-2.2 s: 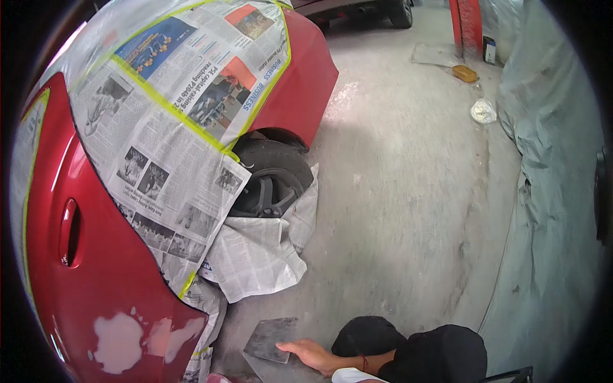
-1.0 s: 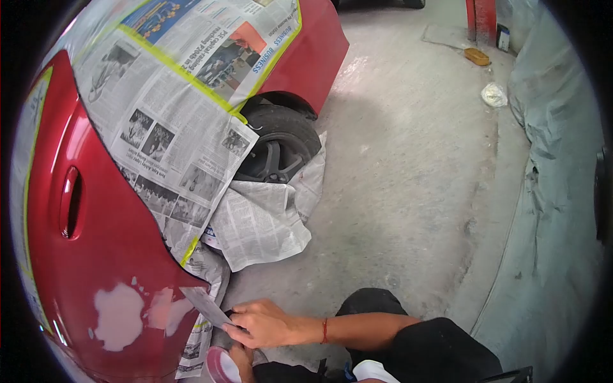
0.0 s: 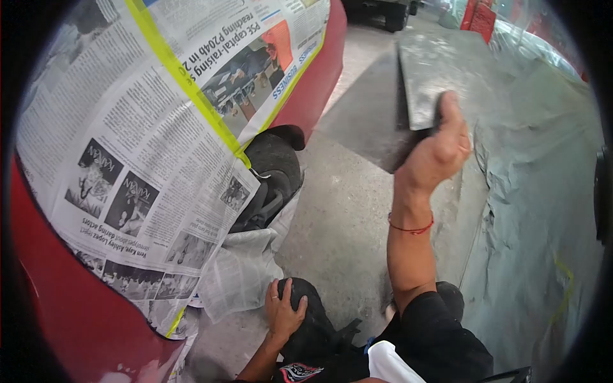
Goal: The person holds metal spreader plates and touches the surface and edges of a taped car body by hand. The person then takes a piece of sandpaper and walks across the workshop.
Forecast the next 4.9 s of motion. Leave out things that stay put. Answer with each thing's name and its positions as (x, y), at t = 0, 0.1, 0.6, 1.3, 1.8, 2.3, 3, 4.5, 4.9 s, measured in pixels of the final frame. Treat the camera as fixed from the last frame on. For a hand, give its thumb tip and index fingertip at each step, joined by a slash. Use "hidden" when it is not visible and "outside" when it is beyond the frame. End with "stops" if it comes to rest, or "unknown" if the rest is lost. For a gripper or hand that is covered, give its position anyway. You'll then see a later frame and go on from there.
gray metal spreader plates: (407, 101) (416, 95) (421, 88) (414, 89) (423, 90) (423, 90) (429, 92) (435, 90) (439, 92)
left hand: (305, 300)/(290, 282) (304, 299)/(291, 282) (319, 257)/(303, 247) (292, 142)/(287, 103) (306, 142)/(279, 120) (322, 129)/(288, 123) (311, 137)/(287, 113) (295, 142)/(294, 104) (300, 145)/(291, 109)
right hand: (452, 95)/(430, 112) (452, 96)/(433, 84) (434, 82)/(426, 87) (427, 85)/(418, 84) (439, 87)/(430, 85) (440, 88)/(430, 84) (448, 91)/(440, 86) (444, 92)/(438, 98) (447, 93)/(443, 102)

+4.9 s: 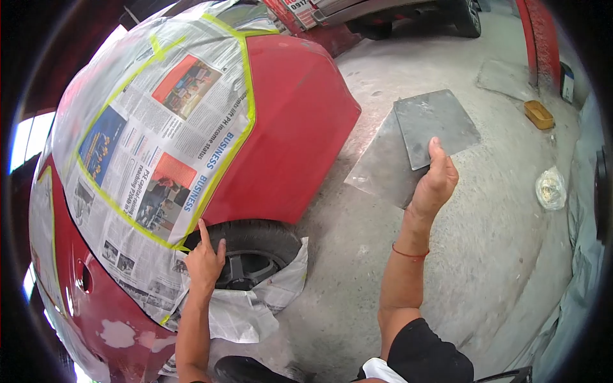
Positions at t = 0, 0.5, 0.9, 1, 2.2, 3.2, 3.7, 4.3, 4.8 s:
gray metal spreader plates: (414, 144) (413, 144) (421, 142) (422, 142) (420, 140) (421, 142) (421, 145) (432, 132) (301, 10)
left hand: (222, 243)/(199, 218) (245, 217)/(232, 195) (287, 125)/(278, 98) (292, 120)/(283, 95) (262, 196)/(245, 166) (255, 234)/(225, 215) (241, 222)/(210, 204) (240, 225)/(206, 212) (244, 219)/(206, 212)
right hand: (439, 139)/(424, 167) (433, 140)/(421, 170) (441, 139)/(428, 164) (442, 139)/(429, 163) (439, 138)/(425, 165) (443, 140)/(430, 171) (445, 140)/(434, 170) (434, 131)/(439, 163) (303, 6)/(311, 30)

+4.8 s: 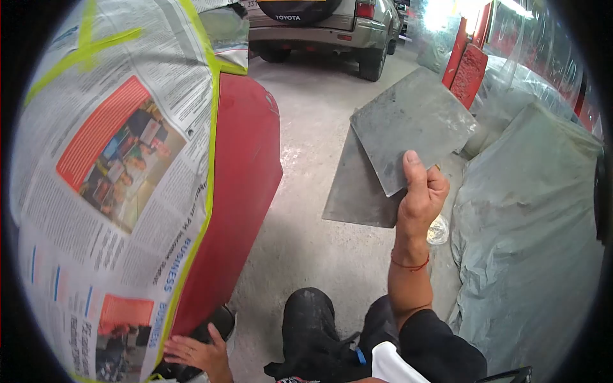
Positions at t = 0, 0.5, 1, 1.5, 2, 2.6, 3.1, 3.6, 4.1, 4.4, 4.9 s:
gray metal spreader plates: (396, 148) (337, 123) (352, 106) (352, 109) (356, 108) (361, 108) (361, 108) (357, 109) (359, 108) (361, 107) (364, 107)
left hand: (206, 324)/(172, 337) (206, 321)/(173, 335) (291, 168)/(282, 139) (290, 116)/(280, 92) (294, 127)/(286, 103) (293, 133)/(287, 110) (291, 129)/(284, 108) (287, 160)/(280, 131) (287, 144)/(281, 116) (287, 162)/(280, 136) (282, 137)/(278, 110)
right hand: (409, 155)/(401, 189) (350, 123)/(344, 146) (358, 103)/(359, 117) (355, 109)/(357, 122) (360, 107)/(360, 120) (366, 106)/(365, 118) (366, 106)/(365, 119) (362, 107)/(362, 119) (363, 106)/(364, 117) (366, 104)/(366, 116) (369, 104)/(367, 113)

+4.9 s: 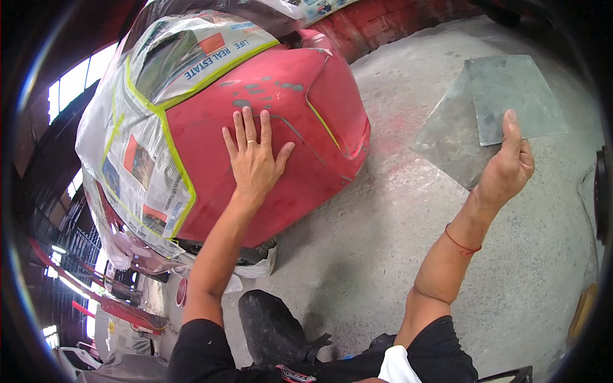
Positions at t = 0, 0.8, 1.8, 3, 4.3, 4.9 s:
gray metal spreader plates: (487, 117) (477, 115) (474, 114) (495, 116) (477, 109) (474, 111)
left hand: (291, 143)/(264, 111) (299, 139)/(276, 109) (284, 140)/(259, 108) (313, 164)/(294, 116) (284, 123)/(268, 88) (286, 122)/(279, 87)
right hand: (509, 112)/(490, 140) (498, 110)/(479, 137) (501, 106)/(480, 138) (516, 112)/(498, 147) (502, 105)/(484, 145) (497, 106)/(479, 143)

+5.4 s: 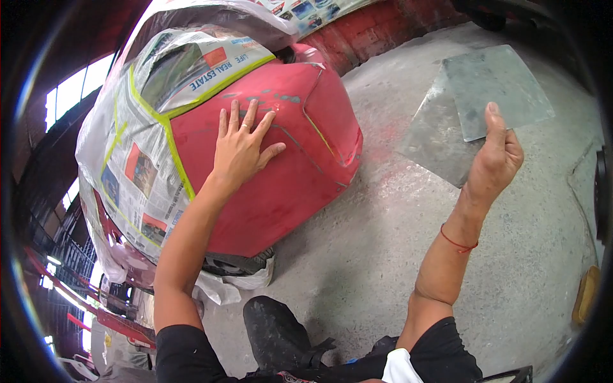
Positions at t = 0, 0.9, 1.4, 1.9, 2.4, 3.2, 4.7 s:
gray metal spreader plates: (471, 111) (442, 141) (442, 154) (455, 150) (391, 163) (326, 255) (343, 278)
left hand: (282, 144)/(272, 111) (326, 177)/(322, 142) (337, 208)/(344, 183) (362, 183)/(362, 159) (319, 253)/(326, 236) (318, 254)/(321, 255) (337, 286)/(330, 285)
right hand: (491, 105)/(475, 139) (488, 98)/(472, 131) (506, 108)/(487, 105) (506, 111)/(492, 106) (399, 168)/(411, 184) (350, 246)/(343, 223) (355, 172)/(358, 164)

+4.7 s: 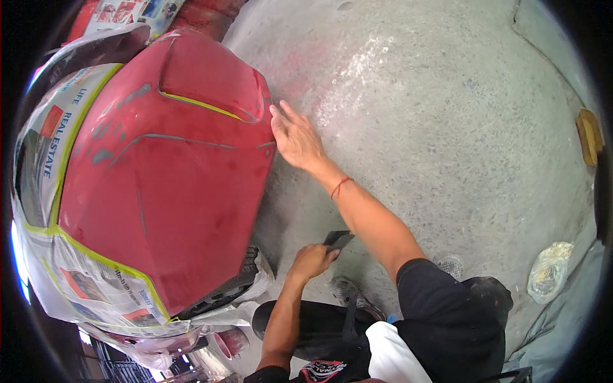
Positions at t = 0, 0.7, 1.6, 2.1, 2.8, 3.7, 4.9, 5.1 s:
gray metal spreader plates: (337, 239) (339, 240) (335, 242) (336, 249) (348, 245) (347, 244) (335, 252) (334, 251)
left hand: (337, 253)/(330, 253) (339, 252)/(331, 255) (338, 256)/(332, 256) (342, 255)/(337, 254) (338, 267)/(336, 259) (334, 265)/(336, 255) (340, 258)/(336, 257) (339, 260)/(334, 257)
right hand: (273, 121)/(272, 109) (262, 130)/(280, 101) (270, 128)/(280, 113) (270, 151)/(282, 122) (261, 204)/(275, 167) (276, 218)/(260, 189) (262, 175)/(272, 144) (261, 174)/(270, 143)

